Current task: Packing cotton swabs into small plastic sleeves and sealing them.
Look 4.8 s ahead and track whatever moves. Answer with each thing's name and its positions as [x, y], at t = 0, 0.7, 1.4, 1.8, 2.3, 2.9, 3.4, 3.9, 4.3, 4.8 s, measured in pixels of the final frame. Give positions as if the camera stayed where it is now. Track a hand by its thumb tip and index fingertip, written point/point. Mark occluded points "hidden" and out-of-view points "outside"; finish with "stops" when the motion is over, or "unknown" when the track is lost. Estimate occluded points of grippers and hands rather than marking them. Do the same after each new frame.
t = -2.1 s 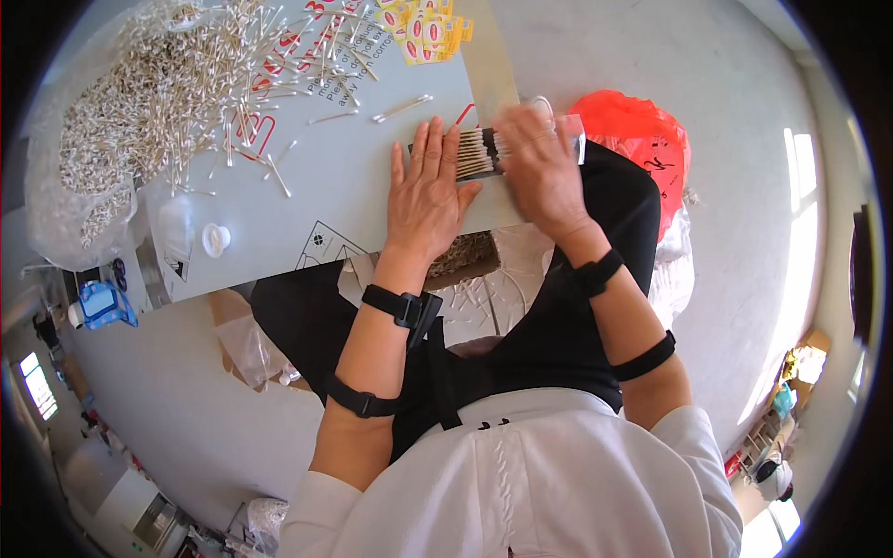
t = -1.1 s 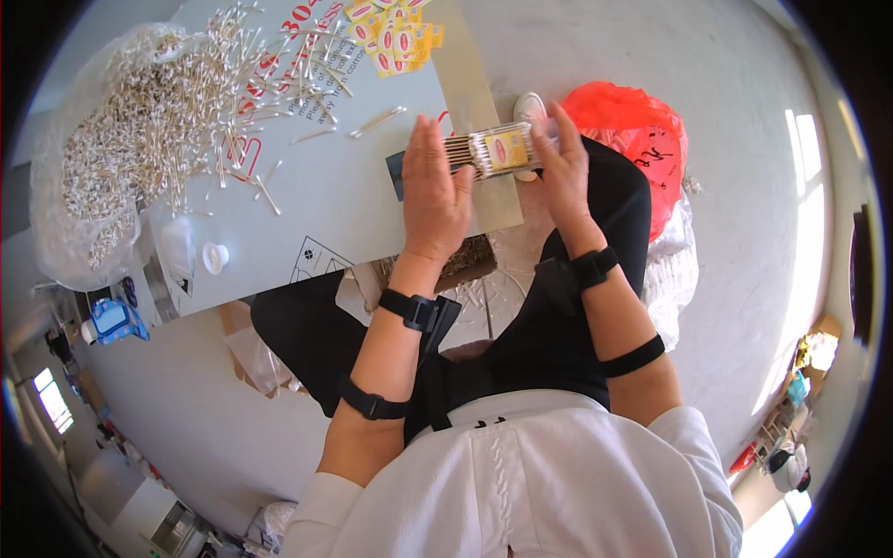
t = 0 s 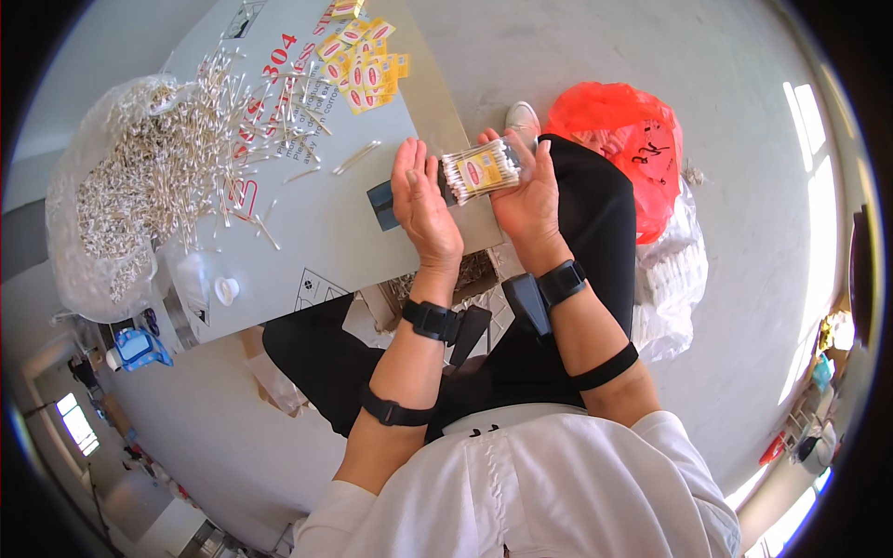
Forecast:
clear swab sleeve with yellow label: [484, 169] [497, 167] [498, 172] [483, 170] [486, 171] [482, 171] [434, 188] [434, 188] [470, 173] [476, 168]
dark plastic guide strip: [385, 204] [385, 204] [385, 204] [385, 204] [385, 204] [437, 188] [414, 195] [405, 198] [388, 205] [388, 205]
left hand: [406, 170]/[402, 139] [498, 203]/[462, 148] [504, 216]/[470, 160] [437, 173]/[410, 135] [409, 170]/[409, 135] [384, 198]/[385, 169] [383, 211]/[376, 193] [306, 233]/[303, 230] [315, 224]/[310, 221] [319, 224]/[314, 219]
right hand: [544, 141]/[505, 130] [500, 158]/[499, 154] [504, 172]/[505, 160] [521, 139]/[499, 126] [525, 143]/[501, 127] [507, 136]/[495, 142] [481, 131]/[485, 111] [398, 231]/[377, 201] [495, 192]/[514, 135] [493, 185]/[513, 131]

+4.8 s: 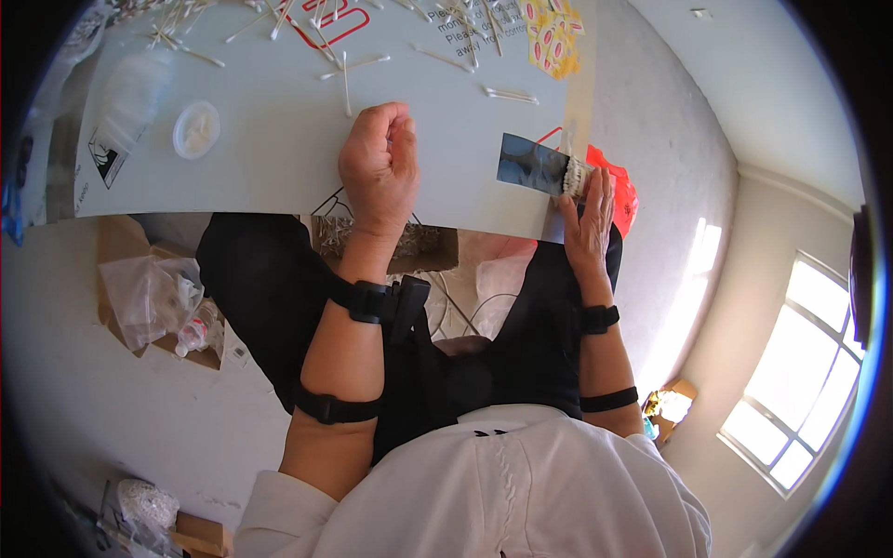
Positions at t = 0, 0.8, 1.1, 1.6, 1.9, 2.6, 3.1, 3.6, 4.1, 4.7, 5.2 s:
single cotton swab: [442, 59] [442, 59] [442, 59] [449, 82] [466, 212] hidden hidden hidden hidden hidden hidden
left hand: [408, 121]/[406, 113] [354, 104]/[349, 91] [396, 103]/[391, 98] [423, 94]/[421, 86] [441, 209]/[437, 205] [407, 98]/[406, 86] [400, 84]/[385, 67] [332, 49]/[324, 46] [413, 86]/[412, 80] [382, 38]/[386, 28] [445, 65]/[448, 44]
right hand: [562, 194]/[599, 168] [480, 169]/[486, 165] [479, 172]/[484, 168] [503, 158]/[509, 146] [513, 155]/[518, 143] [500, 160]/[509, 148] [489, 164]/[500, 147] [490, 166]/[501, 153] [491, 166]/[502, 155] [490, 165]/[500, 156] [476, 166]/[491, 152]

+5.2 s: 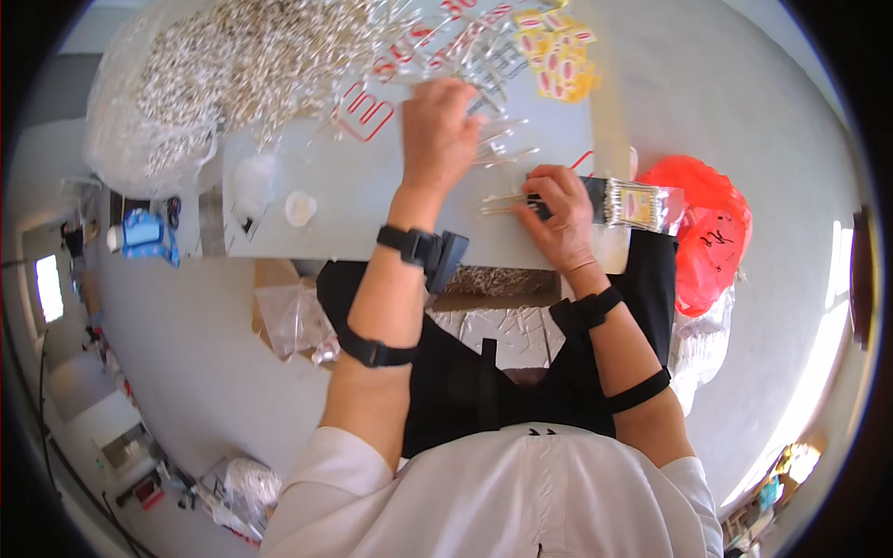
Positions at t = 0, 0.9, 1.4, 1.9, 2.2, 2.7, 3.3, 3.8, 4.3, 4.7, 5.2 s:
row of cotton swabs: [504, 205] [508, 209] [516, 210] [516, 210] [516, 210] [516, 210] [528, 206] [531, 201] [537, 195] [537, 192] [529, 189]
left hand: [470, 123]/[462, 107] [462, 108]/[454, 106] [490, 139]/[487, 120] [485, 142]/[490, 124] [483, 177]/[487, 160] [488, 183]/[486, 178] [505, 197]/[504, 189] [512, 161]/[510, 136] [545, 223]/[524, 164] [532, 221]/[525, 170] [514, 225]/[514, 219]
right hand: [524, 206]/[534, 191] [526, 211]/[531, 203] [520, 178]/[528, 175] [532, 168]/[527, 161] [537, 161]/[536, 160] [537, 165]/[539, 160] [542, 171]/[547, 168] [563, 180]/[565, 174] [573, 179]/[563, 161] stops

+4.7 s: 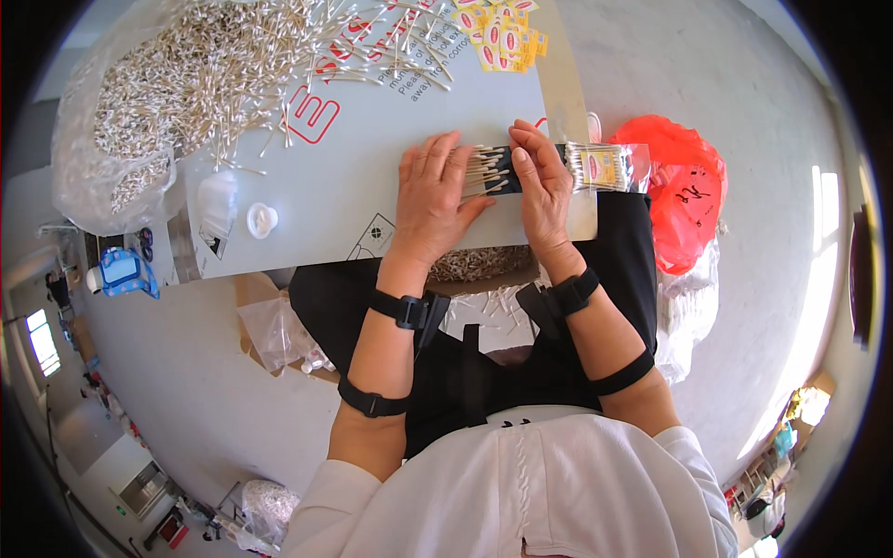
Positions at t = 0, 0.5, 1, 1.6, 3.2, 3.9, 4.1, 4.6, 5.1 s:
left hand: [487, 200]/[470, 149] [469, 207]/[467, 201] [425, 146]/[406, 118] [465, 166]/[466, 158] [500, 211]/[471, 146] unknown
right hand: [521, 147]/[514, 133] [525, 145]/[515, 131] [520, 135]/[506, 114] [533, 135]/[515, 115] [528, 172]/[529, 167] [519, 191]/[519, 188] [521, 183]/[520, 178] [520, 184]/[518, 174] [518, 179]/[514, 169]

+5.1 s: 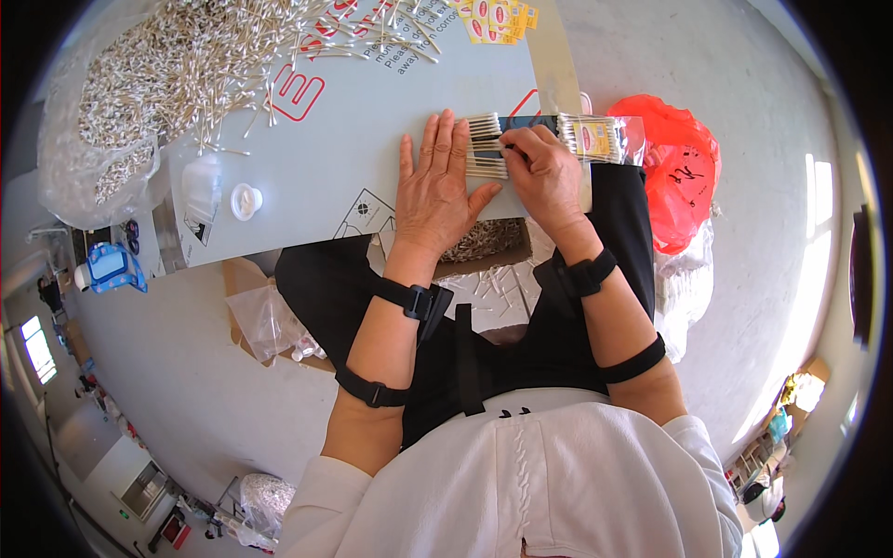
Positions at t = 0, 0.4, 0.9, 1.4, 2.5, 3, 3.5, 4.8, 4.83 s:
clear swab sleeve with yellow label: [600, 139] [600, 139] [600, 139] [600, 139] [600, 139] [600, 139] [618, 139] [568, 134] [568, 134]
row of cotton swabs: [483, 145] [484, 148] [484, 149] [485, 153] [476, 153] [513, 139] [521, 139] [534, 136] [535, 137]
single cotton swab: hidden hidden hidden [482, 118] [457, 74] stops
right hand: [509, 152]/[505, 142] [507, 144]/[504, 128] [506, 138]/[505, 127] [503, 127]/[502, 119] [514, 127]/[509, 103] [540, 106]/[530, 84] [557, 136]/[552, 97] [577, 136]/[574, 105] [577, 136]/[573, 106]

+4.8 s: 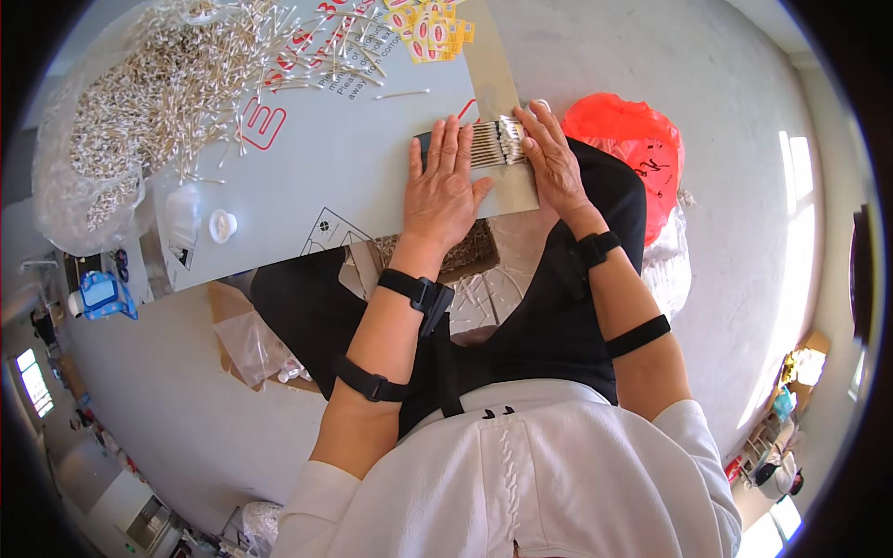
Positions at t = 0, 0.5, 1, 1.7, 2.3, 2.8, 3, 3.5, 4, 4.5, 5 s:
clear swab sleeve with yellow label: [518, 138] [518, 138] [524, 139] [517, 142] [518, 141] [516, 139] [515, 139] [532, 137] stops
row of cotton swabs: [483, 144] [498, 143] [486, 142] [489, 142] [506, 140] hidden hidden hidden hidden hidden hidden
left hand: [488, 177]/[466, 123] [509, 176]/[488, 121] [478, 130]/[455, 96] [473, 125]/[455, 100] [477, 116]/[474, 94] [485, 137]/[460, 123] [480, 130]/[460, 122] [486, 115]/[465, 114] [481, 119]/[474, 124] [474, 115]/[476, 121] [478, 116]/[482, 122]
right hand: [524, 138]/[519, 110] [523, 138]/[519, 110] [557, 121]/[548, 111] [551, 116]/[536, 109] [555, 116]/[539, 108] [538, 129]/[541, 114] [533, 130]/[540, 116] [523, 128]/[530, 114] [539, 125]/[541, 111] [531, 124]/[536, 110] [543, 120]/[542, 109]

